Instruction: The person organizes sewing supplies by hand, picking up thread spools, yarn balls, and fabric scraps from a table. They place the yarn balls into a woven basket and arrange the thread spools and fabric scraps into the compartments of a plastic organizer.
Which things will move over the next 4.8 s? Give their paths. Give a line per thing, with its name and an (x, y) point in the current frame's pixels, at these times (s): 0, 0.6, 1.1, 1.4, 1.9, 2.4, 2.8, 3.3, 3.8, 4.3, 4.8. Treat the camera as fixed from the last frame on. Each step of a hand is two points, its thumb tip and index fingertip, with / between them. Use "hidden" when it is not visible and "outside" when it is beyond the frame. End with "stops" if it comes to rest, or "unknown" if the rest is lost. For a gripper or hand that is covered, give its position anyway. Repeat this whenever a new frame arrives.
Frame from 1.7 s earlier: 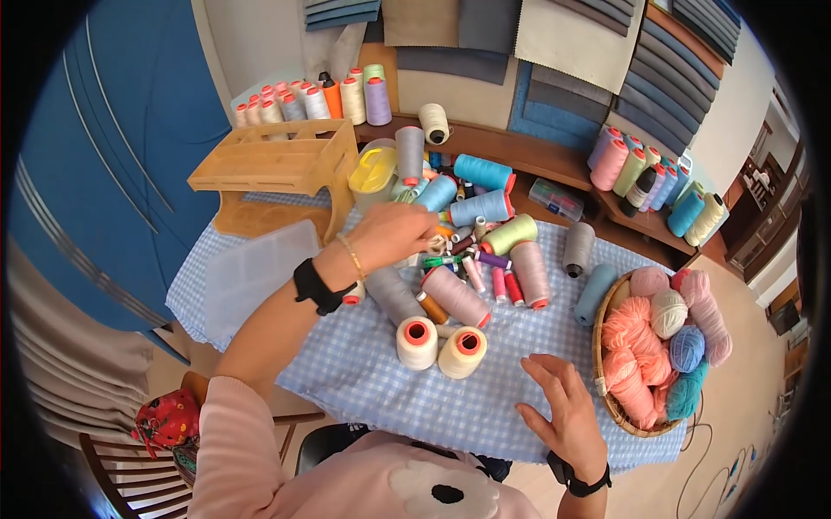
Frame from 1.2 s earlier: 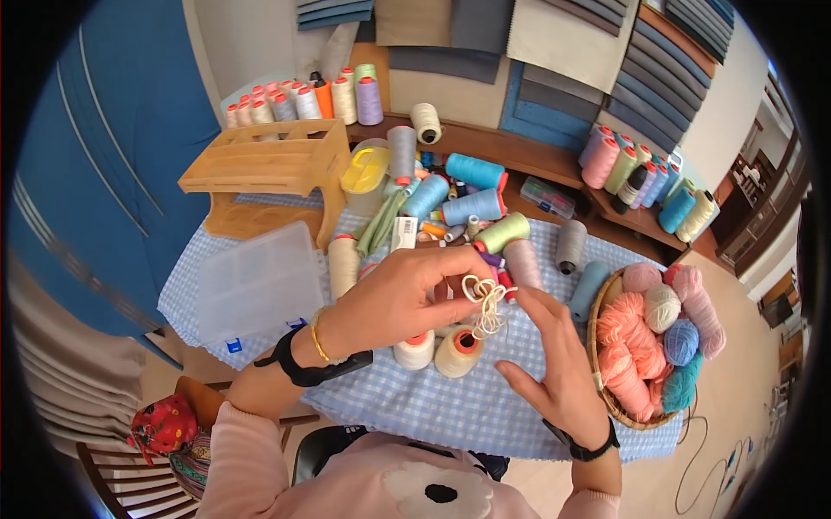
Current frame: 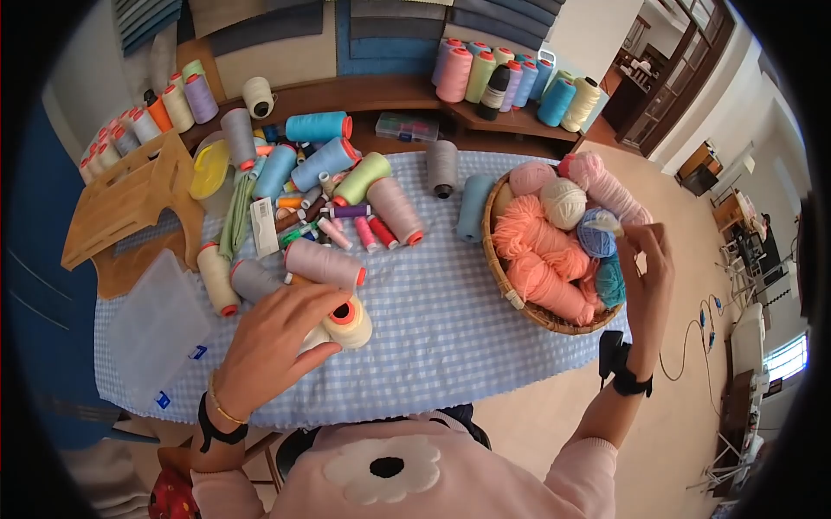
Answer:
cream string bundle: (604, 226) (561, 278) (569, 285) stops
white thread cone with red core: (312, 339) (312, 339) (312, 339) (312, 339) (305, 330) (308, 328) (259, 308) (334, 67) (381, 64) (396, 61) (398, 52)
cream thread cone with red core: (348, 322) (348, 322) (348, 322) (348, 322) (337, 326) (389, 48) (414, 59) (417, 68) stops
left hand: (334, 350)/(344, 296) (335, 352)/(348, 294) (339, 349)/(347, 287) (314, 357)/(303, 279) (303, 367)/(288, 299) (307, 356)/(301, 300) (258, 343)/(233, 261) (344, 58)/(331, 33) (388, 55)/(369, 34) (404, 58)/(385, 37) (404, 64)/(382, 29)
right hand: (621, 243)/(624, 233) (575, 294)/(580, 289) (554, 293)/(559, 269) (425, 338)/(396, 297) (347, 346)/(305, 300) (385, 48)/(383, 2) (408, 54)/(411, 29) (412, 62)/(416, 38) (417, 60)/(424, 37) stops

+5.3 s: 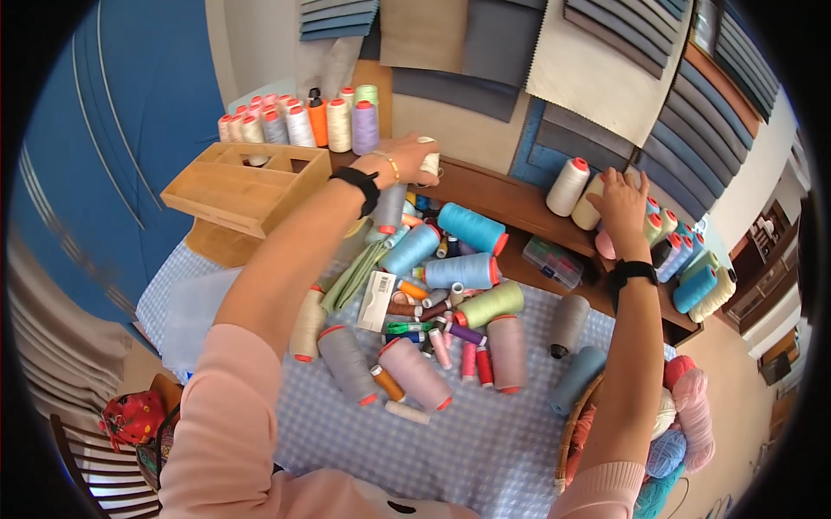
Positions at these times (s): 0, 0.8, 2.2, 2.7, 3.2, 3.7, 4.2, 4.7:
cream thread cone with red core: (588, 205) (591, 205) (591, 207) (600, 190) stops
ivory thread cone with black core: (427, 160) (498, 164) (543, 173) stops
turquoise thread cone: (471, 227) (471, 227) (471, 227) (487, 236) (474, 191) (490, 166) (513, 163) (511, 162)
gray thread cone with black core: (567, 324) (567, 324) (567, 324) (562, 340) (564, 288) (563, 198) (572, 211) (584, 215)
left hand: (429, 186)/(435, 152) (492, 167)/(506, 148) (510, 195)/(520, 141) (444, 233)/(474, 214) (456, 200)/(469, 170) (495, 169)/(484, 139) (518, 167)/(513, 132) (480, 174)/(490, 128)
right hand: (591, 196)/(606, 179) (589, 196)/(605, 177) (592, 194)/(608, 174) (574, 334)/(560, 325) (567, 313)/(563, 283) (560, 195)/(579, 174) (568, 211)/(588, 196) (578, 215)/(599, 181)

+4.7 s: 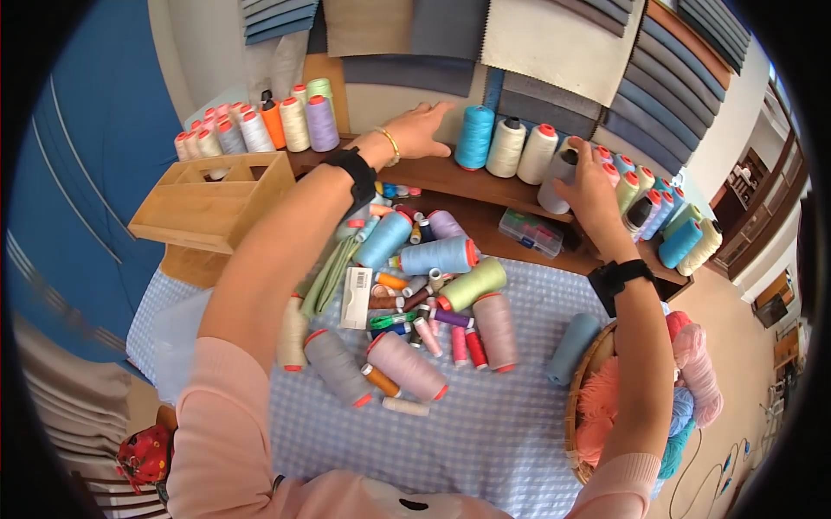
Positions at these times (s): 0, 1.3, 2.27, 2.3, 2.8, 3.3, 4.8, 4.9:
periwinkle blue thread cone: (436, 257) (458, 239) (537, 174) stops
light green thread cone: (473, 284) (473, 284) (473, 284) (473, 284) (473, 284) (476, 288) (496, 159) (496, 161)
left hand: (444, 153)/(449, 105) (455, 269)/(443, 232) (539, 185)/(539, 142) (540, 185)/(540, 142) (541, 182)/(541, 137) (490, 293)/(492, 265) (507, 154)/(496, 120) (509, 155)/(495, 121)
right hand: (551, 182)/(569, 145) (573, 176)/(571, 147) (570, 164)/(569, 150) stops

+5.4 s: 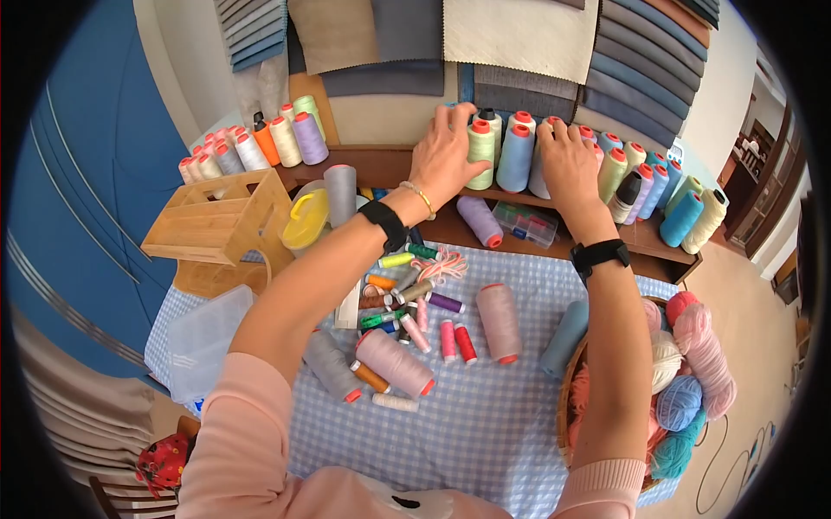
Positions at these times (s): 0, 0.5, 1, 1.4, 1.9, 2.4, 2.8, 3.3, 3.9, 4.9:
lavender thread cone: (479, 221) (484, 216) (490, 212) (415, 133) (416, 143) (411, 135) stops
gray thread cone with red core: (340, 195) (340, 195) (340, 195) (340, 195) (340, 195) (340, 195) (340, 195) (337, 199) hidden (339, 143)
dusty pink thread cone: (499, 322) (499, 322) (499, 322) (499, 322) (484, 341) (483, 337) (484, 337) (478, 335) (447, 194) (381, 148)
left hand: (483, 160)/(464, 115) (489, 234)/(501, 230) (483, 215)/(485, 188) (412, 131)/(398, 110) (418, 138)/(404, 119) (418, 129)/(401, 113) (426, 128)/(410, 107) (347, 198)/(358, 163) (346, 204)/(358, 199) (356, 145)/(332, 133)
right hand: (547, 145)/(546, 135) (549, 149)/(546, 135) (548, 150)/(547, 126) (509, 303)/(492, 287) (487, 323)/(471, 316) (490, 317)/(476, 313) (490, 318)/(476, 313) (494, 313)/(485, 308) (454, 229)/(467, 184) (373, 166)/(399, 151)

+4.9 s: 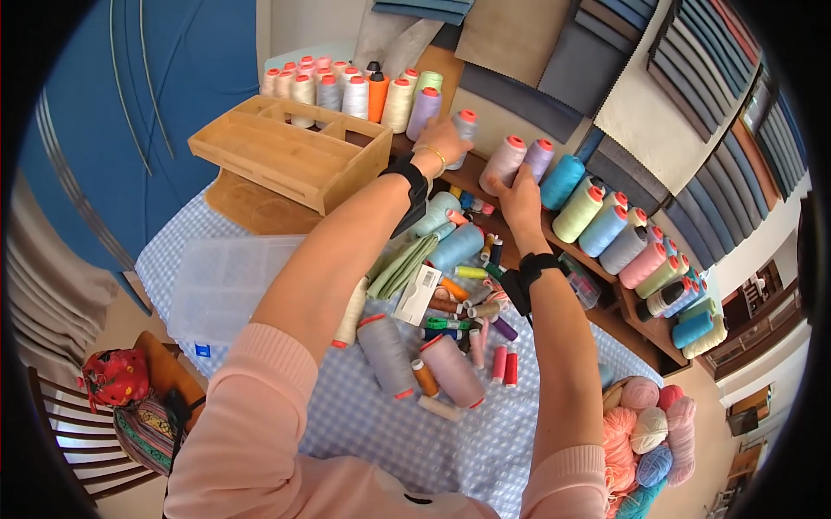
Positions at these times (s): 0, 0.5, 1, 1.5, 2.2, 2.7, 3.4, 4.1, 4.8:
gray thread cone with red core: (460, 138) (453, 132) (454, 132) (452, 122) stops
dusty pink thread cone: (503, 165) (503, 164) (485, 145) (478, 138) (483, 133) stops
sky blue thread cone: (456, 248) (456, 248) (456, 248) (456, 248) (456, 248) (454, 246) (479, 249) (495, 224) (501, 163)
blue thread spool without cap: (605, 375) (605, 375) (605, 375) (605, 375) (605, 375) (605, 375) (587, 427) (587, 370) (595, 262)
left hand: (471, 147)/(448, 122) (455, 149)/(428, 127) (440, 143)/(431, 141) (451, 158)/(443, 151) (470, 184)/(470, 162) (463, 244)/(468, 223) (464, 270)/(478, 232) (483, 251)/(481, 208) (510, 167)/(502, 131)
right hand: (486, 176)/(510, 174) (493, 184)/(521, 169) (475, 182)/(500, 159) (464, 187)/(480, 160) (501, 229)/(500, 204) (594, 386)/(612, 373) (571, 411)/(572, 363) (577, 366)/(583, 333) (571, 258)/(591, 251)

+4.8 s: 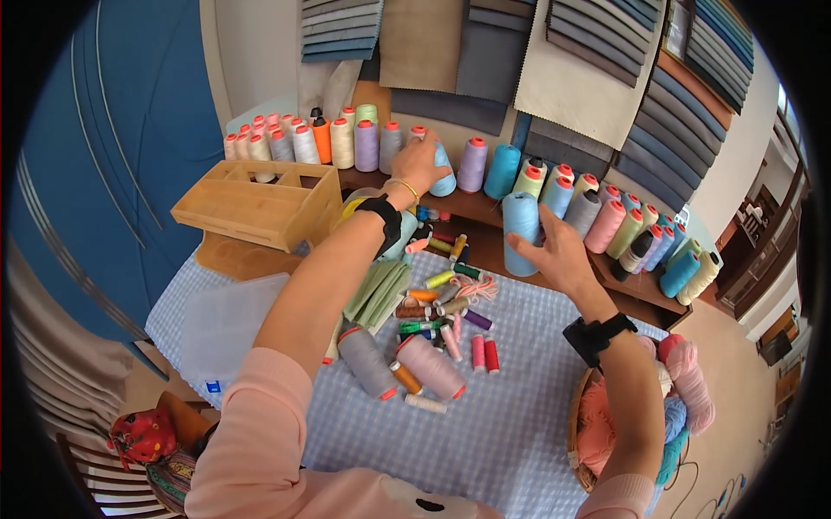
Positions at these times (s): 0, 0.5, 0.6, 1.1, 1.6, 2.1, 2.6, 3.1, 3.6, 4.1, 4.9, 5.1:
blue thread spool without cap: (521, 234) (507, 239) (508, 239) (488, 212) (476, 188) (484, 182) stops
pale mint thread cone: (404, 231) (404, 231) (404, 231) (404, 231) (404, 231) hidden hidden hidden (404, 223) (416, 228) (438, 171) (446, 176)
left hand: (448, 172)/(433, 142) (450, 171)/(447, 132) (444, 171)/(445, 130) (439, 173)/(437, 127) (439, 197)/(438, 145) (450, 220)/(456, 184) (437, 233)/(445, 208) (402, 235)/(401, 229) (407, 251)/(407, 221) (419, 233)/(408, 210) (447, 159)/(419, 146) (459, 165)/(430, 150)
right hand: (509, 238)/(533, 227) (493, 244)/(518, 234) (495, 243)/(519, 234) (474, 218)/(495, 201) (467, 191)/(492, 164) (486, 191)/(496, 152) (479, 208)/(479, 185) (472, 320)/(464, 287) (467, 318)/(475, 296) (483, 301)/(487, 288) stops

